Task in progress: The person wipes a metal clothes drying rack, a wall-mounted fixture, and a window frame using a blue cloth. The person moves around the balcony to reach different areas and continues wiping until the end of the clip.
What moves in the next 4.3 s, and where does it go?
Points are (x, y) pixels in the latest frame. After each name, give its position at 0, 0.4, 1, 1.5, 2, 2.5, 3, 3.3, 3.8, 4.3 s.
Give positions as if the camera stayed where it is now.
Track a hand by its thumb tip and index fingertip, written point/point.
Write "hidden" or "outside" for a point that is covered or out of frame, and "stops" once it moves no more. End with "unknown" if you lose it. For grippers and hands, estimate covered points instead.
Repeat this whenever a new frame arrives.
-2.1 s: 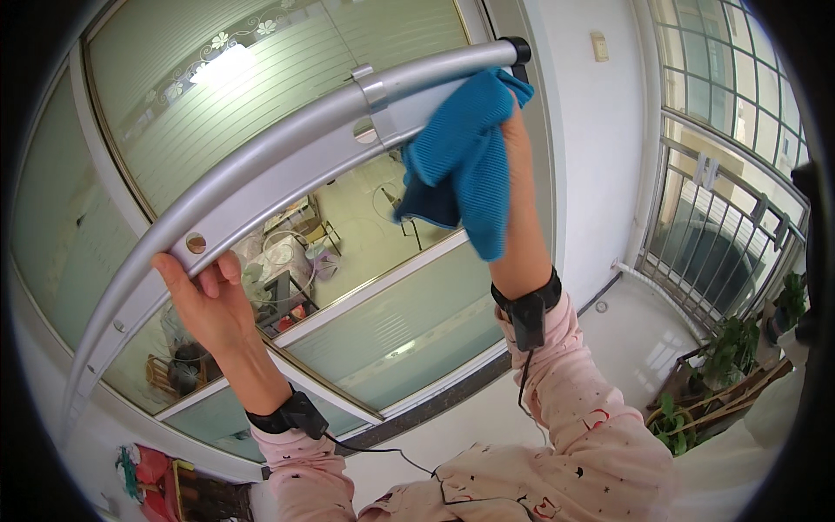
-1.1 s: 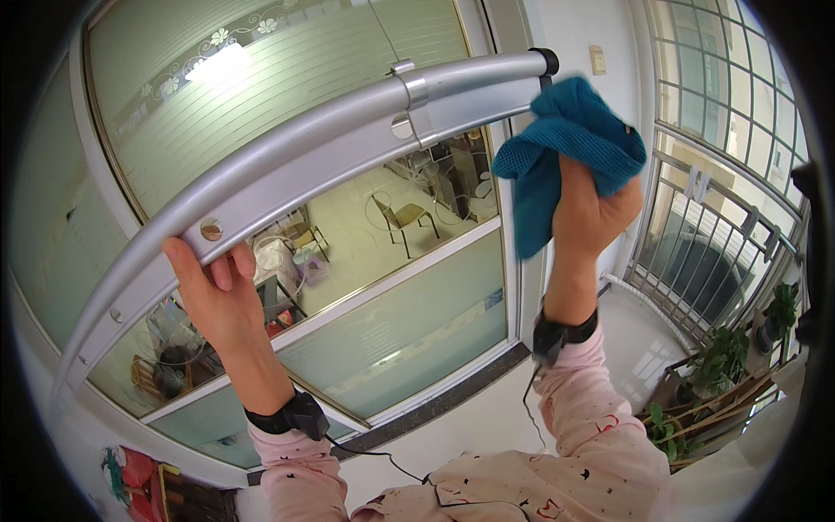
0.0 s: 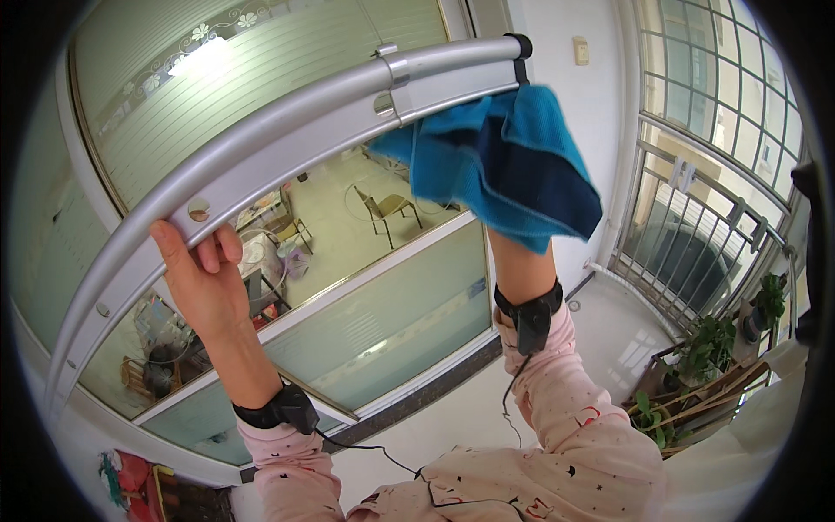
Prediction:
blue cloth: (502, 163) (448, 176) (390, 193) (345, 204) (379, 218) (365, 197) (275, 251) (326, 230) (223, 282) (128, 353)
silver drying rack rail: (248, 163) (236, 167) (176, 212) (167, 222) (166, 220) (164, 224) (121, 264) (127, 263) (109, 275) (68, 340)
left hand: (152, 226)/(191, 213) (154, 219)/(202, 202) (113, 285)/(127, 252) (114, 280)/(126, 251) (108, 286)/(119, 257) (113, 280)/(127, 249) (106, 303)/(126, 267) (61, 403)/(63, 380) (61, 392)/(62, 383) (62, 389)/(67, 382)
right hand: (525, 115)/(513, 96) (423, 150)/(400, 128) (402, 174)/(352, 145) (370, 186)/(321, 158) (406, 184)/(359, 154) (358, 180)/(314, 156) (257, 226)/(248, 198) (315, 181)/(309, 153) (183, 234)/(187, 204) (115, 357)/(113, 341)

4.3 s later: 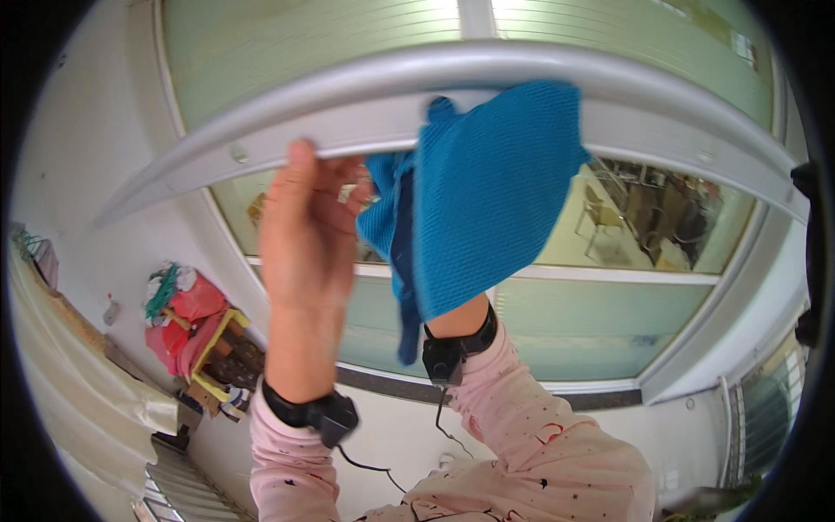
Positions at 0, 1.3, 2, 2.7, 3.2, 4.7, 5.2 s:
blue cloth: (476, 196) (371, 201) (218, 199) (259, 206) (242, 208) (154, 212) (162, 217)
silver drying rack rail: (457, 86) (351, 111) (202, 153) (232, 129) (257, 140) (171, 171) (217, 146)
left hand: (295, 149)/(327, 147) (148, 192)/(156, 183) (140, 199)/(152, 192) (116, 214)/(125, 209) (127, 208)/(131, 206) (127, 206)/(134, 201) (116, 212)/(121, 207)
right hand: (451, 185)/(436, 163) (343, 137)/(357, 115) (205, 189)/(215, 170) (238, 153)/(256, 136) (228, 169)/(251, 143) (147, 200)/(152, 193) (156, 201)/(162, 195)

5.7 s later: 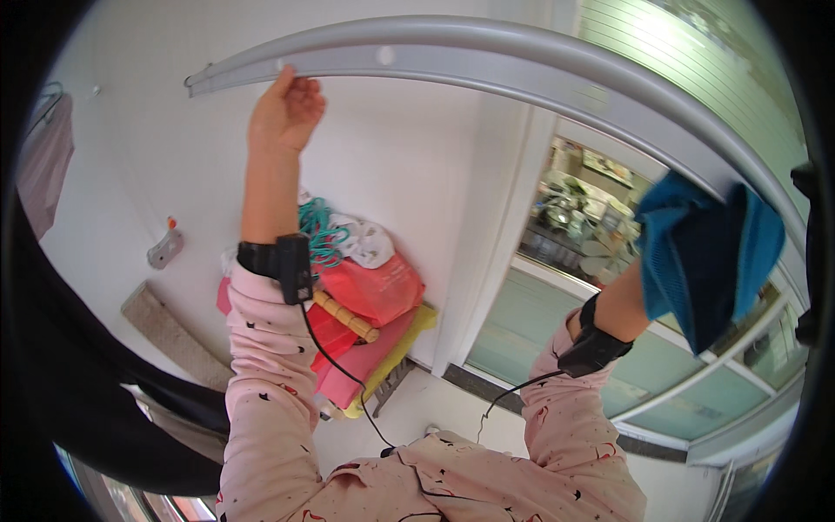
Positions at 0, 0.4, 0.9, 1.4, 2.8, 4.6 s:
blue cloth: (707, 254) (634, 198) (488, 124) (469, 130) (281, 104) (361, 293)
silver drying rack rail: (613, 94) (479, 58) (428, 43) (452, 50) (332, 51) hidden
left hand: (287, 71)/(296, 78) (291, 70)/(303, 78) (309, 73)/(333, 77) (213, 92)/(226, 88) (212, 85)/(220, 84) (189, 251)/(198, 253)
right hand: (691, 197)/(687, 187) (593, 141)/(589, 133) (471, 96)/(474, 91) (467, 96)/(469, 90) (285, 76)/(294, 68) (372, 251)/(371, 252)

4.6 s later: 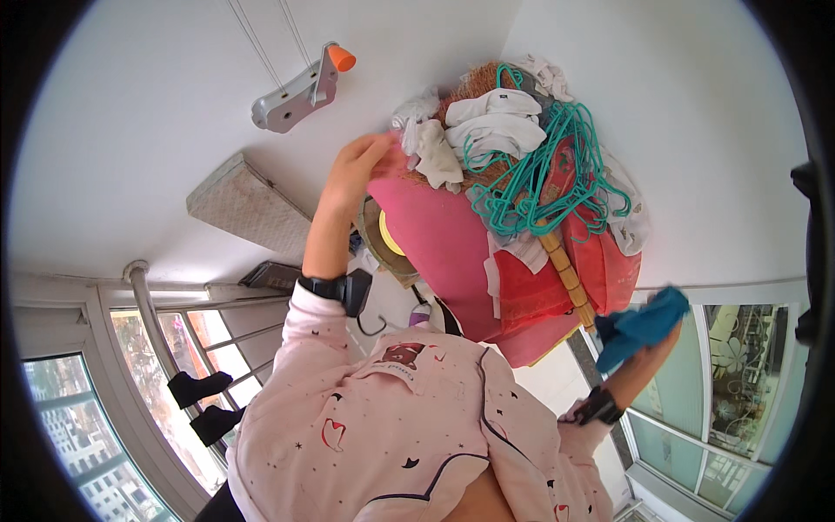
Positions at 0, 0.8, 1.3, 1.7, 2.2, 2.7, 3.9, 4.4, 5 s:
blue cloth: (642, 326) (574, 355) (351, 65) (346, 78) (346, 87) (386, 100) (509, 239) (494, 191) (463, 199)
metal crank handle with orange grip: (327, 73) (327, 73) hidden hidden hidden hidden (452, 161) (488, 197) (480, 177)
left hand: (384, 131)/(397, 131) (368, 170)/(383, 171) (314, 84)/(342, 81) (320, 78)/(349, 72) (328, 78)/(349, 70) (364, 92)/(386, 85) (449, 143)/(475, 164) (460, 231)/(462, 222) (441, 229)/(447, 213)
right hand: (681, 304)/(670, 288) (617, 339)/(586, 313) (370, 44)/(376, 44) (361, 65)/(360, 52) (351, 71)/(345, 54) (394, 81)/(389, 58) (540, 230)/(532, 213) (529, 199)/(526, 191) (471, 208)/(480, 189)

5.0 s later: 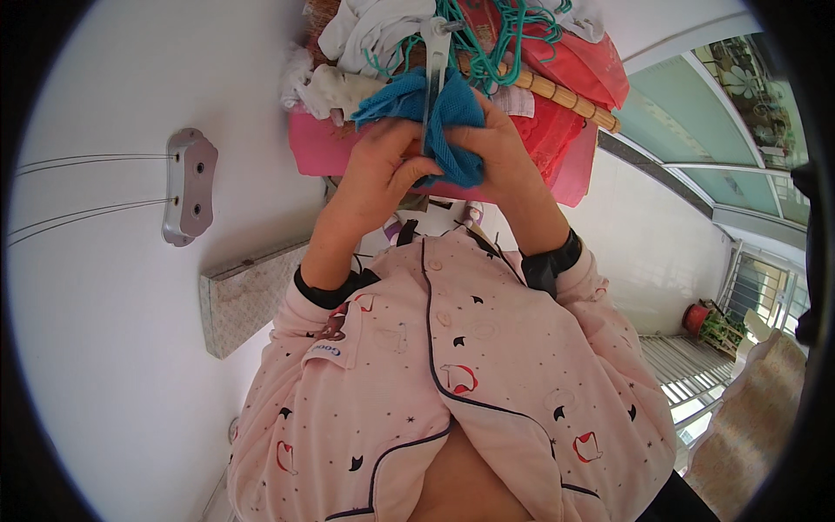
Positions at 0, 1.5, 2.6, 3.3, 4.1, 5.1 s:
blue cloth: (428, 117) (424, 113) (425, 150) (411, 180) (182, 184) (247, 132)
metal crank handle with orange grip: (433, 85) (387, 106) (323, 208) (351, 209) (233, 315) (216, 301)
left hand: (435, 165)/(425, 144) (330, 145)/(368, 146) (296, 240)/(287, 214) (298, 235)/(338, 228) (221, 350)/(227, 330) (204, 333)/(211, 314)
right hand: (446, 120)/(435, 92) (450, 82)/(443, 75) (402, 114)/(383, 101) (403, 168)/(377, 164) (198, 179)/(174, 163) (234, 117)/(214, 101)

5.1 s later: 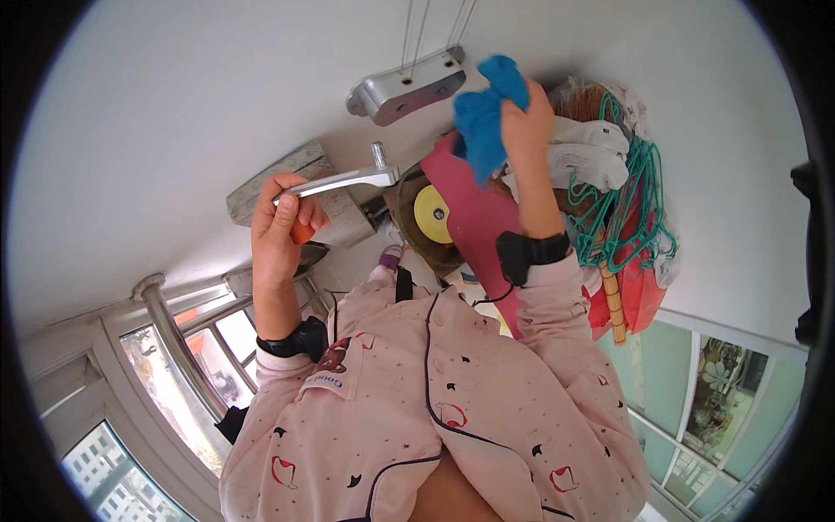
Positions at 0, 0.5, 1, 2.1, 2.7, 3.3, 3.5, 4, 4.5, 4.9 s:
blue cloth: (487, 117) (450, 98) (452, 91) (372, 91) (376, 98) (400, 137) (375, 98) (415, 93) (434, 74) (443, 116)
metal crank handle with orange grip: (334, 184) (336, 189) (353, 188) (289, 199) (304, 192) (298, 193) (303, 190) (311, 182) (312, 179) (321, 179)
left hand: (289, 191)/(308, 184) (290, 199)/(307, 191) (306, 190)/(324, 186) (241, 215)/(266, 205) (254, 204)/(279, 196) (250, 204)/(274, 195) (256, 200)/(279, 191) (266, 189)/(286, 184) (267, 185)/(289, 181) (275, 184)/(296, 179)
right hand: (496, 100)/(499, 72) (470, 90)/(470, 61) (464, 93)/(468, 63) (388, 110)/(376, 84) (396, 115)/(387, 87) (406, 137)/(386, 124) (391, 129)/(371, 106) (431, 106)/(425, 73) (453, 92)/(438, 69) (456, 103)/(435, 78)

